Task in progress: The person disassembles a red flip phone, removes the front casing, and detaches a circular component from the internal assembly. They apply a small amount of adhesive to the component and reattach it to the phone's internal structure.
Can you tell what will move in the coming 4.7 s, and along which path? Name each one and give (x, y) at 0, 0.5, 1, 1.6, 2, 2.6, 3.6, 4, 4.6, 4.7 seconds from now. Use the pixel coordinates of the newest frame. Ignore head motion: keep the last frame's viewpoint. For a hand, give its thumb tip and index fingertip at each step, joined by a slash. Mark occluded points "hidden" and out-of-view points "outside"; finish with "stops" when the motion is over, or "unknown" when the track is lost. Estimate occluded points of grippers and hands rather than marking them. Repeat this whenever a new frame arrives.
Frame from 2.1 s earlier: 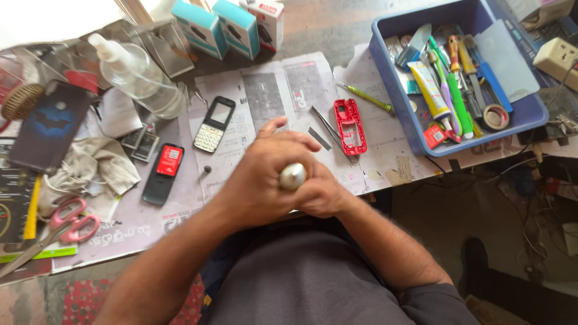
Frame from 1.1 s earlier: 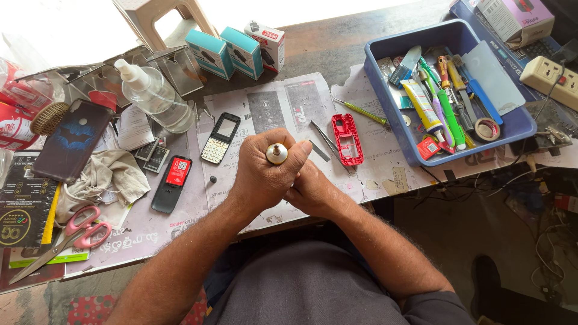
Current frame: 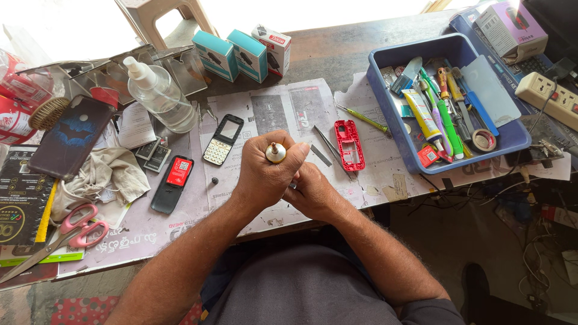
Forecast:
yellow adhesive tube: (275, 153) (254, 147) (228, 165) (245, 167) (253, 170) (297, 190) (307, 198) (304, 200) (292, 203) (286, 200)
green precision screwdriver: (365, 119) (365, 119) (365, 119) (347, 108) (348, 110) (361, 195) (344, 218) (339, 219) (343, 176) (337, 169)
left hand: (306, 147)/(297, 165) (284, 150)/(279, 151) (256, 164)/(248, 171) (270, 169)/(252, 176) (275, 171)/(255, 174) (291, 199)/(289, 187) (302, 199)/(294, 191) (293, 202)/(291, 193) (282, 205)/(283, 193) (281, 211)/(284, 188)
right hand: (271, 188)/(273, 179) (309, 168)/(311, 141) (306, 173)/(302, 158) (363, 116)/(362, 115) (356, 114)/(354, 111) (368, 204)/(362, 195) (341, 227)/(343, 212) (334, 228)/(335, 214) (354, 193)/(351, 183) (347, 186)/(345, 179)

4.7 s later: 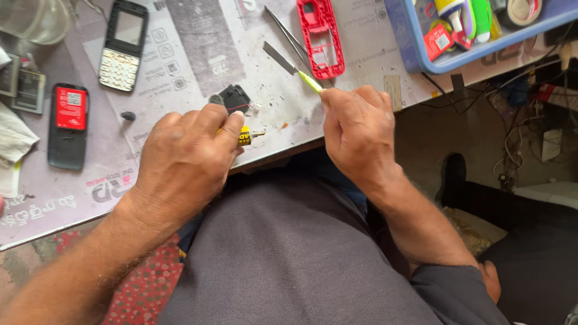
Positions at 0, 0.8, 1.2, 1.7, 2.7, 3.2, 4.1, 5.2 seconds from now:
yellow adhesive tube: (243, 135) (46, 165) (99, 159) (117, 157) (218, 105) (288, 82) (403, 32) (403, 32)
small black tube cap: (128, 116) (128, 116) (131, 109) (171, 106) (238, 100) (302, 87) (435, 60) (435, 60)
green precision screwdriver: (312, 84) (292, 106) (292, 106) (292, 106) (292, 106) (292, 106) (284, 85) (206, 110)
left hand: (238, 151)/(237, 119) (78, 178)/(54, 138) (124, 171)/(106, 134) (147, 166)/(116, 128) (224, 128)/(203, 89) (270, 135)/(252, 54) (187, 132)/(168, 135) (156, 119)/(157, 92)
right hand: (329, 104)/(326, 96) (151, 121)/(134, 105) (137, 115)/(131, 108) (123, 153)/(104, 145) (233, 95)/(240, 100) (328, 80)/(317, 88) (303, 98)/(312, 92) (199, 132)/(192, 100)

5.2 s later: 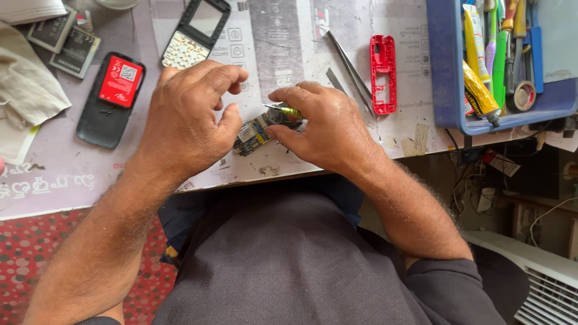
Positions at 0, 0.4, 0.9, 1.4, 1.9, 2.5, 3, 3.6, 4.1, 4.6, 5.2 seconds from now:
green precision screwdriver: (291, 111) (280, 111) (302, 114) (309, 116) (318, 113) (317, 103) (319, 95) (403, 178) (380, 162) (379, 159) (349, 101)
phone circuit board assembly: (259, 132) (259, 132) (265, 138) (269, 137) (271, 133) (273, 130) (286, 120) (287, 115) (278, 116) (275, 117) (275, 123)
left hand: (232, 107)/(245, 81) (242, 113)/(252, 87) (278, 121)/(280, 101) (281, 122)/(288, 107) (279, 121)/(288, 106) (275, 114)/(286, 102) (284, 123)/(286, 113) (291, 123)/(287, 110) (289, 125)/(286, 100) (262, 113)/(277, 90) (265, 114)/(274, 98)
right hand: (270, 130)/(271, 96) (275, 127)/(274, 102) (283, 131)/(281, 106) (276, 127)/(278, 103) (288, 128)/(287, 105) (291, 117)/(296, 98) (307, 103)/(303, 85) (374, 180)/(362, 159) (351, 167)/(362, 156) (357, 165)/(370, 158) (332, 117)/(332, 108)

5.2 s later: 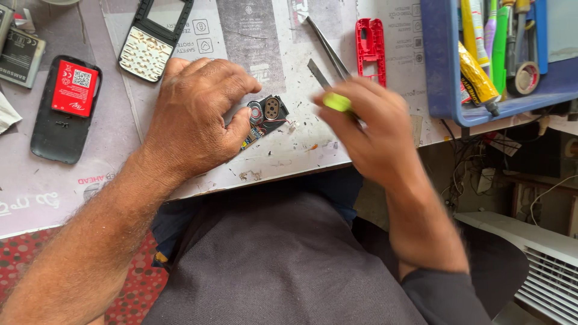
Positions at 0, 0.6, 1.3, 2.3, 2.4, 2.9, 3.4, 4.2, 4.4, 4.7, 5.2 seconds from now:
green precision screwdriver: (335, 102) (284, 80) (286, 84) (347, 93) (351, 96) (335, 112) (372, 130) (327, 173) (369, 167) (337, 177) (319, 180)
phone circuit board assembly: (257, 120) (256, 114) (254, 115) (223, 111) stops
small oval perforated metal speaker: (272, 108) (272, 108) (274, 108) (324, 118) (324, 120) (306, 140) (297, 131) (297, 124) (299, 126) (303, 130) (301, 126)
left hand: (247, 108)/(255, 90) (265, 132)/(261, 96) (264, 131)/(262, 97) (263, 112)/(266, 91) (278, 125)/(283, 111) (289, 131)/(296, 131) (286, 127)/(299, 113) (285, 122)/(299, 108) (288, 124)/(302, 108) (292, 129)/(305, 112) (293, 129)/(299, 109)
right hand: (320, 111)/(321, 101) (276, 92)/(278, 83) (275, 107)/(282, 91) (328, 106)/(334, 100) (328, 108)/(338, 105) (311, 128)/(320, 125) (352, 137)/(354, 137) (325, 176)/(321, 143) (337, 194)/(330, 149) (320, 187)/(321, 137) (304, 188)/(306, 134)

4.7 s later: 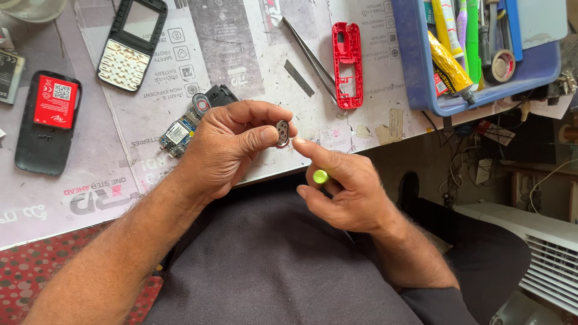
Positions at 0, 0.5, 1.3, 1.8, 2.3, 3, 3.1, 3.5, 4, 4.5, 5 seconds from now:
green precision screwdriver: (321, 177) (303, 182) (360, 160) (348, 156) (359, 157) (348, 146) (352, 145) (342, 157) (351, 156) (346, 157) (376, 172)
left hand: (272, 133)/(284, 115) (273, 133)/(278, 112) (269, 129)/(280, 110) (266, 122)/(278, 107) (268, 125)/(283, 112) (269, 129)/(284, 114) stops
right hand: (307, 189)/(301, 139) (290, 190)/(286, 137) (351, 166)/(351, 149) (346, 161)/(349, 149) (366, 165)/(368, 147) (355, 154)/(356, 138) (355, 152)/(357, 135) (337, 161)/(348, 148) (351, 160)/(354, 147) (345, 162)/(349, 149) (382, 180)/(386, 162)

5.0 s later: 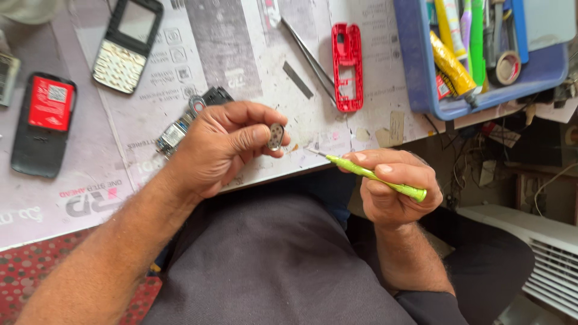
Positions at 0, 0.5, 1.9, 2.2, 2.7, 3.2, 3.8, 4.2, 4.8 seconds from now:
green precision screwdriver: (374, 175) (348, 159) (314, 167) (310, 175) (335, 176) (315, 182) (317, 183) (318, 177) (302, 184)
left hand: (265, 131)/(281, 121) (266, 132)/(283, 122) (266, 128)/(281, 118) (266, 128)/(280, 115) (265, 135)/(277, 115) (266, 145)/(271, 122) (268, 146)/(272, 123) (266, 142)/(270, 120) (265, 138)/(273, 120)
right hand: (380, 183)/(384, 165) (350, 170)/(354, 152) (313, 170)/(298, 139) (309, 178)/(295, 147) (316, 210)/(295, 138) (295, 215)/(276, 137) (295, 212)/(279, 144) (298, 204)/(282, 130) (289, 186)/(288, 119)

